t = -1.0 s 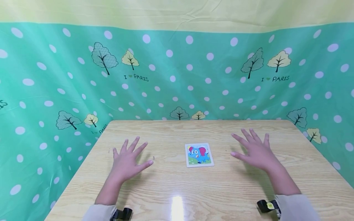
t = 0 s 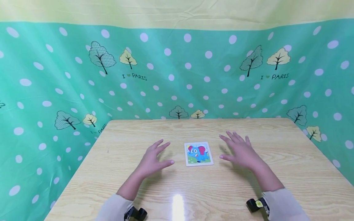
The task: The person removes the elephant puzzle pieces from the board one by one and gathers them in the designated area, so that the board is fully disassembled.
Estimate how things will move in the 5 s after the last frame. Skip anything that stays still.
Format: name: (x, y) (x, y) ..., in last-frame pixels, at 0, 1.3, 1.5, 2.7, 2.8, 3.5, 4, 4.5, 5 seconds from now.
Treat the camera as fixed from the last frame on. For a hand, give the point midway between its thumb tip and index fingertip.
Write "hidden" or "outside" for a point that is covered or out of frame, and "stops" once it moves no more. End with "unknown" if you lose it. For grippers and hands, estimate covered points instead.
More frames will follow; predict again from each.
left hand: (169, 153) (194, 153) (195, 153) (199, 153) stops
right hand: (219, 147) (206, 146) (206, 147) (205, 149) (205, 149) (205, 148) (204, 146) (204, 146) (209, 145)

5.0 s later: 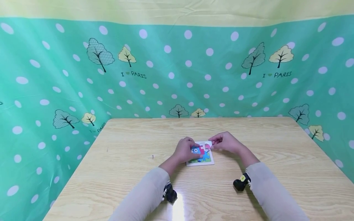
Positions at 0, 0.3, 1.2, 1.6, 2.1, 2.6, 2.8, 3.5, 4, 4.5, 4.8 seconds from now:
white puzzle piece with pink ear patch: (208, 144) (212, 141) (224, 134) stops
right hand: (209, 145) (214, 141) (226, 135) (228, 134) (227, 134) (227, 132) (226, 133) (219, 139) (212, 147) (206, 152) (205, 153)

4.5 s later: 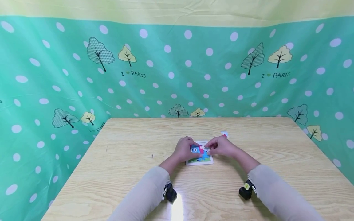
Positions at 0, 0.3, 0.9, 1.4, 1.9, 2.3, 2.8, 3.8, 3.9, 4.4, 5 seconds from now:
pink, blue and white puzzle piece: (204, 151) (204, 151) (204, 150) (204, 150) (204, 149) (204, 149) (204, 149) (212, 145) (214, 145) (221, 141) (229, 136)
right hand: (205, 152) (205, 152) (205, 153) (205, 152) (205, 148) (205, 148) (205, 147) (213, 144) (214, 143) (222, 139) (230, 137)

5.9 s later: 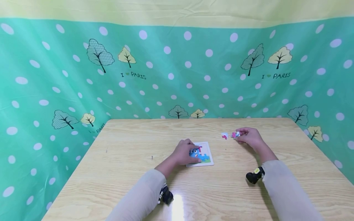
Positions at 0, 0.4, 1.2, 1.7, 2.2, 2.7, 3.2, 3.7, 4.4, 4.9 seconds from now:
right hand: (236, 136) (236, 136) (235, 135) (232, 136) (226, 138) (221, 140) (213, 148) (206, 157) (205, 160) (206, 160)

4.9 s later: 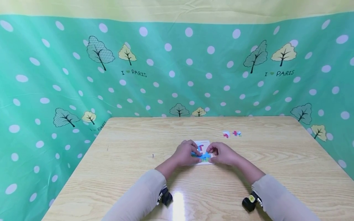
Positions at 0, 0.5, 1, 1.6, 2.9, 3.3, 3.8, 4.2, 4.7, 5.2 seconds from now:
blue and green puzzle piece: (206, 157) (208, 158) (216, 152) (223, 149) (246, 137) (250, 135) stops
right hand: (207, 158) (208, 155) (216, 150) (224, 148) (247, 136) (250, 133) (252, 130) (251, 131) (250, 133) (249, 134)

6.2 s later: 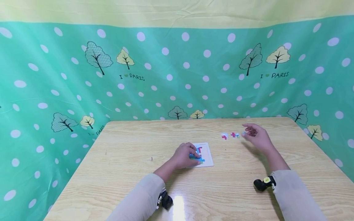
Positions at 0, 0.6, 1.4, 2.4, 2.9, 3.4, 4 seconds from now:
left hand: (199, 162) (198, 162) (196, 159) (193, 157) stops
right hand: (243, 130) (236, 131) (220, 137) (200, 147) stops

